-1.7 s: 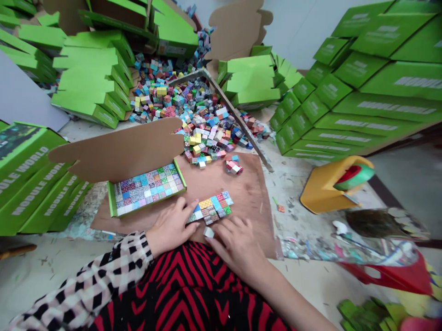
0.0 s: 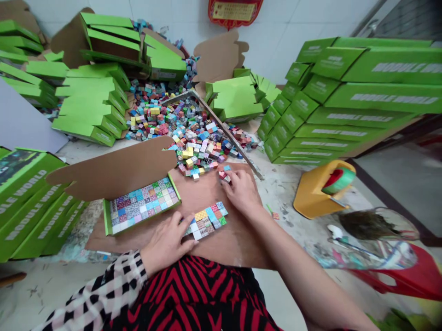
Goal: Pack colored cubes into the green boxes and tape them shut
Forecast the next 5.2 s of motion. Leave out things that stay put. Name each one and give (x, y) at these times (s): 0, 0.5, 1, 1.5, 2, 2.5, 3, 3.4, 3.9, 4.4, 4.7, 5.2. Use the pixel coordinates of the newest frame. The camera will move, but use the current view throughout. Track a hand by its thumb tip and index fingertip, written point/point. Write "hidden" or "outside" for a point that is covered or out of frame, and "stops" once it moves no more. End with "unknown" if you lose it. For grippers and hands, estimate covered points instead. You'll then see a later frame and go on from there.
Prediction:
flat slab of colored cubes: (207, 220) (207, 221) (202, 220) (201, 226) (203, 222) (202, 222) (203, 223) (202, 222) (203, 221) (200, 226) stops
small red and blue cube cluster: (225, 174) (224, 176) (224, 176) (224, 176) (224, 176) (224, 176) (224, 176) (224, 176) (224, 176) (224, 176) (224, 176) (228, 186)
red patterned cube: hidden hidden hidden hidden (230, 180) (235, 189) (229, 218) (226, 218) (226, 219) (224, 226) (224, 230) (224, 230)
left hand: (193, 241)/(194, 216) (194, 242)/(194, 215) (172, 243)/(183, 216) (184, 250)/(186, 218) (190, 251)/(191, 219) (190, 248)/(191, 217) (187, 246)/(190, 218) (184, 243)/(188, 216) (183, 244)/(187, 214) (182, 243)/(189, 217) (184, 249)/(185, 218) (184, 240)/(186, 222)
right hand: (225, 182)/(225, 174) (241, 177)/(241, 177) (195, 250)/(186, 249) (211, 235)/(209, 216) (227, 195)/(226, 189) (235, 191)/(232, 189) (228, 221)/(228, 211) (228, 222)/(221, 210) (224, 225)/(211, 201) (219, 232)/(207, 212) (226, 199)/(218, 189) (235, 190)/(227, 184)

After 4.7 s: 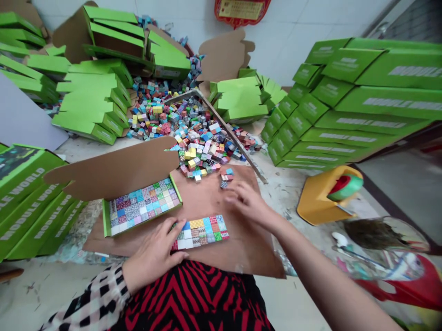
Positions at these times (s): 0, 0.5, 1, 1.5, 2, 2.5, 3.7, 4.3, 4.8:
flat slab of colored cubes: (200, 232) (204, 230) (219, 232) stops
small red and blue cube cluster: (227, 178) (230, 188) (244, 215) (242, 214) (240, 214) (239, 212) (244, 214) (243, 215) (238, 213)
left hand: (183, 252)/(186, 221) (184, 244)/(186, 225) (232, 214)/(229, 211) (224, 207)/(227, 210) (226, 208)/(230, 211) (229, 209)/(229, 206) (235, 214)/(239, 211) (234, 214)/(240, 211) (230, 214)/(237, 208)
right hand: (228, 202)/(220, 191) (236, 193)/(229, 186) (244, 225)/(236, 205) (240, 220)/(234, 205) (242, 219)/(232, 205) (240, 223)/(236, 203) (250, 215)/(245, 208) (250, 221)/(241, 205) (242, 210)/(234, 200)

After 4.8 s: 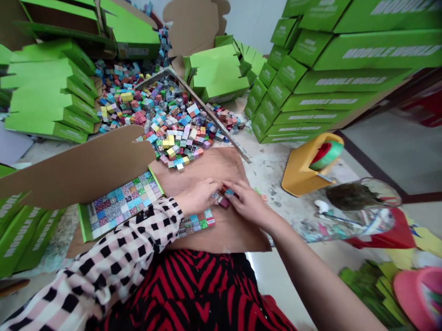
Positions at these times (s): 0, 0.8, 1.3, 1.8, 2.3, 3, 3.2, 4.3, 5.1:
flat slab of colored cubes: (195, 222) (195, 222) (195, 222) (195, 222) (195, 222) (186, 222) (182, 222) (115, 213) (98, 209)
small red and blue cube cluster: (223, 197) (223, 197) (217, 194) (215, 193) (218, 194) (218, 202) (224, 206) (157, 198) hidden
left hand: (216, 199)/(222, 192) (215, 196)/(218, 192) (213, 190)/(210, 185) (200, 174)/(196, 174) (210, 193)/(213, 192) (159, 230)/(172, 215) (149, 242)/(158, 222) (112, 231)/(117, 202) (95, 225)/(87, 206)
right hand: (227, 193)/(219, 184) (219, 202)/(215, 188) (204, 154)/(197, 149) (203, 148)/(199, 142) (231, 197)/(227, 192) (223, 210)/(207, 195) (225, 215)/(212, 198) (162, 208)/(154, 189) (139, 200)/(131, 187)

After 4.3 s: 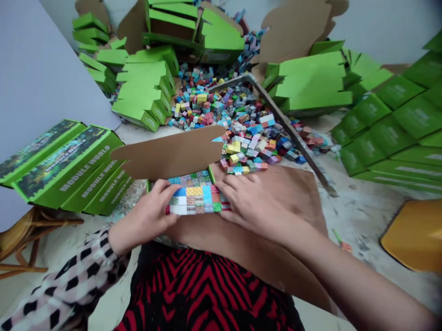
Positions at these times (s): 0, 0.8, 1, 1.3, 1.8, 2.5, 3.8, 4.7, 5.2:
flat slab of colored cubes: (194, 200) (172, 190) (174, 189) (173, 189) (172, 186) (174, 184) (177, 180) (172, 182) (173, 181)
left hand: (174, 212)/(183, 188) (155, 200)/(152, 182) (158, 203)/(153, 183) (159, 202)/(156, 184) (160, 198)/(153, 179) (158, 195)/(154, 183) (195, 185)/(198, 182) stops
right hand: (222, 209)/(218, 188) (193, 192)/(189, 178) (192, 193)/(191, 172) (191, 194)/(192, 176) (189, 190)/(191, 171) (197, 185)/(196, 176) (207, 181)/(199, 165) (207, 179)/(198, 170) (206, 178)/(199, 173)

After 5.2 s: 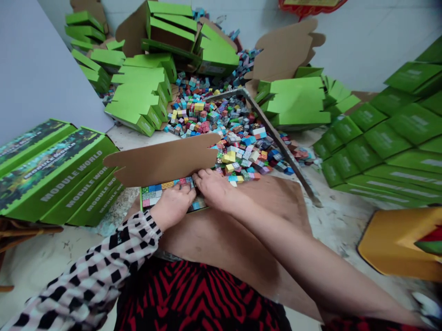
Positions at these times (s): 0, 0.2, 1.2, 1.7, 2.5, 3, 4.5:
blue, yellow and white cube cluster: hidden hidden (233, 179) (233, 179) (239, 175) (241, 189) (253, 219)
left hand: (188, 196)/(192, 194) (189, 196)/(192, 194) (195, 193)/(195, 190) (197, 191)/(193, 191) (238, 186)/(222, 168) unknown
right hand: (202, 187)/(194, 182) (204, 187)/(195, 177) (204, 193)/(195, 185) (208, 197)/(199, 184) (251, 182)/(248, 165) (260, 198)/(249, 184) (253, 192)/(253, 197)

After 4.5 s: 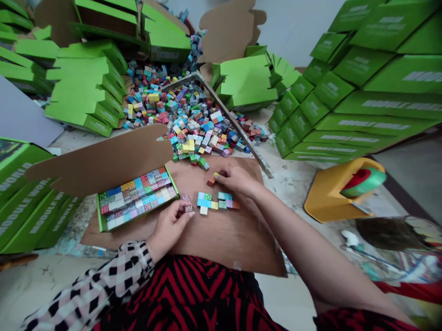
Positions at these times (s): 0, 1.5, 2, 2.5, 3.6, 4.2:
short pink cube strip: (186, 203) (182, 209) (183, 210) (184, 217) (180, 229) (186, 229)
orange-red cube: (211, 181) (211, 181) (211, 181) (211, 181) (186, 222) (180, 233)
left hand: (191, 212)/(191, 207) (179, 225)/(181, 213) (181, 215)/(185, 203) (185, 222)/(185, 209) (180, 234)/(180, 227) (187, 235)/(185, 222)
right hand: (214, 176)/(215, 181) (189, 227)/(190, 218) (200, 235)/(198, 231) (233, 193)/(229, 186) (191, 224)/(192, 225) (233, 185)/(218, 175)

